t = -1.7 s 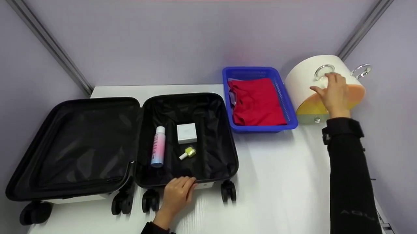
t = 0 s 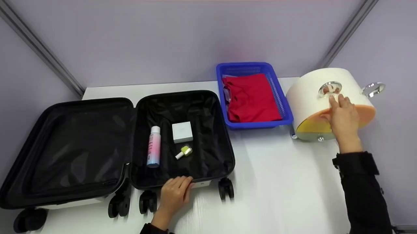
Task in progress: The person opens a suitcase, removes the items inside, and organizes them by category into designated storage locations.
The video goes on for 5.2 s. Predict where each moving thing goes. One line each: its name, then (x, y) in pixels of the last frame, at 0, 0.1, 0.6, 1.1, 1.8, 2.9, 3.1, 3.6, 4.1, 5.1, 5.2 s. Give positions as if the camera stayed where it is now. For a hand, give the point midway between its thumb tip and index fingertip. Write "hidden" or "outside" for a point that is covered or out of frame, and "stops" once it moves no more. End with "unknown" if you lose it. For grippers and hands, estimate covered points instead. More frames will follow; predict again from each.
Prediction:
round cream drawer organizer with silver ears: hidden (331, 108) (330, 135) (319, 147) stops
orange drawer with silver knob: hidden (350, 119) (335, 143) (310, 158) (301, 157) (301, 156) (300, 158) (290, 169) stops
yellow drawer with silver knob: hidden (322, 132) (309, 151) (286, 157) (294, 173) (294, 173) (294, 173) hidden hidden hidden hidden
green drawer with silver knob: hidden (317, 142) (302, 166) (282, 174) (291, 192) (291, 192) (291, 192) hidden hidden hidden hidden

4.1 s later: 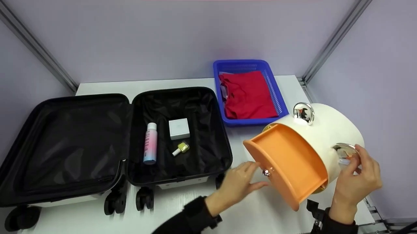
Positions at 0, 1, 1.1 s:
left hand: (261, 171) (178, 128) (177, 128)

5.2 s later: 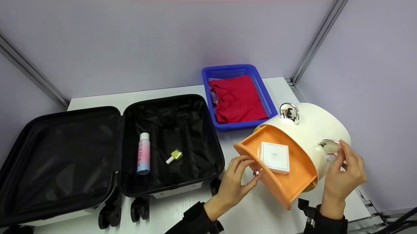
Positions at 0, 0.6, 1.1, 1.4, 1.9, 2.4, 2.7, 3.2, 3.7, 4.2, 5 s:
orange drawer with silver knob: (276, 166) (275, 165) (280, 162) (284, 157) (286, 152) stops
yellow drawer with silver knob: hidden hidden hidden hidden (280, 164) (280, 164) (276, 161) (274, 164) (268, 171) stops
left hand: (256, 168) (258, 174) (269, 165) (279, 156) (286, 153) (278, 160) (276, 162) (268, 168) (255, 179) (251, 182) (187, 145)

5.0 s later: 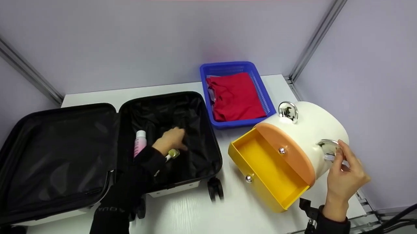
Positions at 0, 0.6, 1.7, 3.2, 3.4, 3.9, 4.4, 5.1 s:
yellow-green nail polish bottle with white cap: (172, 154) (175, 153) (261, 149) hidden (260, 165) (260, 165) (260, 165) hidden
yellow drawer with silver knob: (266, 170) (266, 170) (266, 170) (266, 170) (266, 170) (266, 170) (267, 171) (274, 162)
left hand: (185, 143) (175, 154) (257, 150) (274, 159) (264, 169) (249, 183) (252, 180) (269, 166)

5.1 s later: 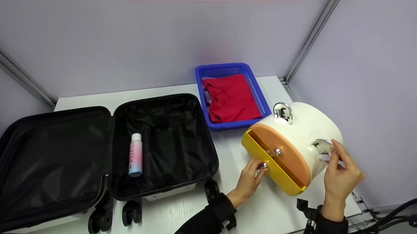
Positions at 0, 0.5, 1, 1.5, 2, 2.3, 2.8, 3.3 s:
green drawer with silver knob: hidden (273, 180) (264, 171) (263, 169) (257, 178) stops
left hand: (265, 167) (269, 163) (264, 170) (258, 172) (243, 186) (241, 189) (235, 185) (176, 130)

